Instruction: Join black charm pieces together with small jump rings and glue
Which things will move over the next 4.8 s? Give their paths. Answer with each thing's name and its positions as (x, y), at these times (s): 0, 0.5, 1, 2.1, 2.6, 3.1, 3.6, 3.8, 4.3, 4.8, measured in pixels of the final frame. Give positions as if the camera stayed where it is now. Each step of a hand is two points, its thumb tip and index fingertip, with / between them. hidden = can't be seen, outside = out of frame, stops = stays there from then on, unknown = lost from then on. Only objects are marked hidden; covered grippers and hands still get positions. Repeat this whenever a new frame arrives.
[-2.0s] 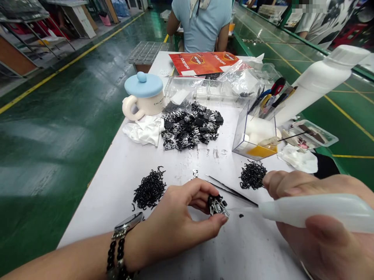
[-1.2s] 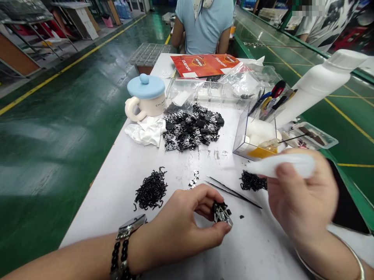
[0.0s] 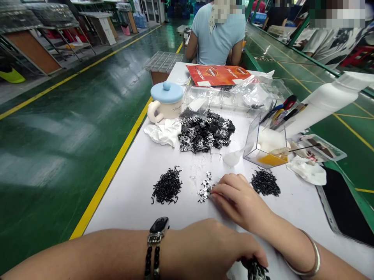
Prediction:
black and silver charm piece: (257, 270) (245, 215) (242, 209) (242, 209) (235, 199) (237, 196) (235, 196) (236, 196) (237, 198) (240, 201)
left hand: outside/(265, 268) (245, 233)/(246, 205) (242, 225)/(242, 199) (242, 224)/(243, 198) (232, 209)/(243, 186) (233, 207)/(245, 185) (235, 207)/(239, 187) (235, 207)/(240, 188) (236, 209)/(239, 189) (235, 212)/(242, 192)
right hand: (218, 193)/(214, 194) (246, 187)/(244, 189) (247, 188)/(241, 182) (251, 197)/(244, 188) (253, 196)/(254, 189) (244, 199)/(244, 193) (242, 192)/(241, 196) (244, 194)/(244, 198) (247, 196)/(247, 201) (250, 203)/(251, 204)

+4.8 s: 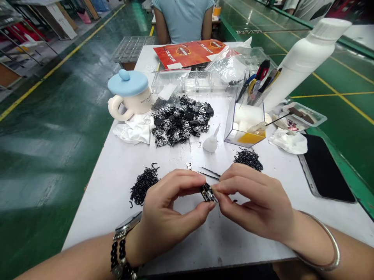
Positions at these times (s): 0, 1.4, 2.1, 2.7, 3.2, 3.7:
left hand: (207, 204)/(208, 184) (209, 206)/(210, 182) (211, 214)/(213, 189) (209, 204)/(208, 182) (209, 205)/(209, 184) (213, 200)/(208, 180)
right hand: (219, 193)/(217, 195) (213, 194)/(214, 194) (217, 203)/(217, 196) (213, 194)/(213, 192) (222, 194)/(217, 197) (216, 192)/(219, 195)

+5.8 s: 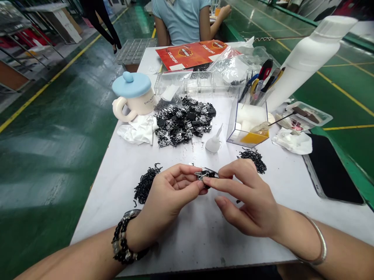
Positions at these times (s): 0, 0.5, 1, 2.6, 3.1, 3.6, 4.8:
black and silver charm piece: (207, 177) (205, 179) (207, 181) (206, 189) (207, 188) (208, 189) (210, 189)
left hand: (205, 183)/(202, 174) (204, 183)/(202, 174) (206, 184)/(204, 174) (201, 196)/(213, 181) (201, 196)/(213, 183) (202, 195)/(213, 182) (210, 191)/(209, 176)
right hand: (221, 197)/(208, 184) (283, 123)/(286, 109) (284, 121)/(287, 108) unknown

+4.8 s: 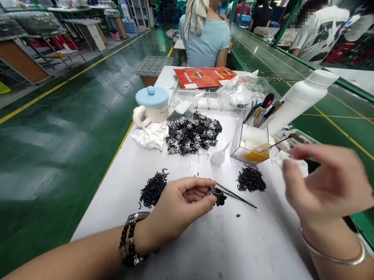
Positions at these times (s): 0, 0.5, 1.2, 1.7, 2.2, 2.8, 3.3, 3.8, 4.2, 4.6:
black and silver charm piece: (217, 197) (216, 197) (224, 209) hidden hidden (225, 255) (227, 214) (226, 215) (228, 217) (229, 218)
small black hook piece: hidden hidden hidden hidden (161, 184) (205, 181) (235, 206) (231, 209) (233, 212) (235, 216)
left hand: (217, 199)/(216, 185) (219, 198)/(217, 188) (218, 209)/(213, 204) outside/(241, 267) unknown
right hand: (277, 165)/(288, 152) (221, 202)/(223, 189) (231, 217)/(221, 204) (191, 190)/(186, 189) (168, 188)/(168, 192) (207, 185)/(207, 179) (232, 214)/(244, 214) (234, 215)/(235, 215) (242, 214)/(237, 220) (237, 225)/(242, 226)

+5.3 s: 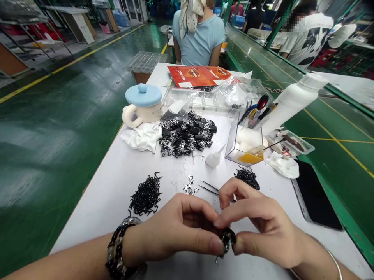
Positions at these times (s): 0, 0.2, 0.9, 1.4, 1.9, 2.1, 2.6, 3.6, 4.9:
black and silver charm piece: (226, 240) (227, 243) (227, 232) (225, 231) (222, 221) (222, 220) (221, 218) (214, 205) (212, 202)
small black hook piece: hidden hidden hidden hidden (256, 189) (257, 189) (259, 190) (222, 208) (221, 206)
left hand: (223, 252)/(225, 234) (226, 261)/(227, 241) (225, 245)/(223, 230) (220, 226)/(226, 220) (217, 218)/(222, 211) (218, 216)/(222, 210) (217, 215)/(221, 209) (215, 208)/(218, 194) (212, 203)/(216, 192)
right hand: (230, 250)/(219, 228) (232, 256)/(222, 236) (228, 241)/(221, 226) (247, 223)/(232, 192) (258, 189)/(260, 191) (259, 189)/(260, 193) (263, 195)/(265, 194) (225, 209)/(225, 211) (229, 209)/(222, 204)

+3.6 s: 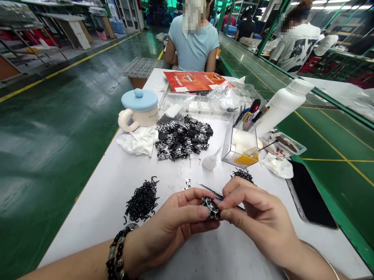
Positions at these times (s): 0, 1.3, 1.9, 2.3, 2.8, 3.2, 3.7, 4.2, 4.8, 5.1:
black and silver charm piece: (211, 208) (209, 205) (211, 207) (220, 216) (217, 224) (215, 220) (207, 204) (207, 202) (205, 205) (199, 204)
left hand: (212, 210)/(215, 197) (209, 205)/(213, 194) (209, 209)/(216, 194) (207, 234)/(218, 193) (199, 223)/(219, 219) (201, 220)/(216, 216) (204, 220)/(211, 206) (207, 219)/(211, 207) (198, 209)/(205, 206) (196, 207)/(202, 201)
right hand: (222, 211)/(223, 213) (226, 211)/(220, 206) (223, 216)/(216, 190) (227, 227)/(219, 207) (220, 228)/(215, 212) (217, 221)/(211, 212) (204, 216)/(199, 200) (206, 214)/(200, 193) (213, 211)/(204, 188) (217, 196)/(217, 194)

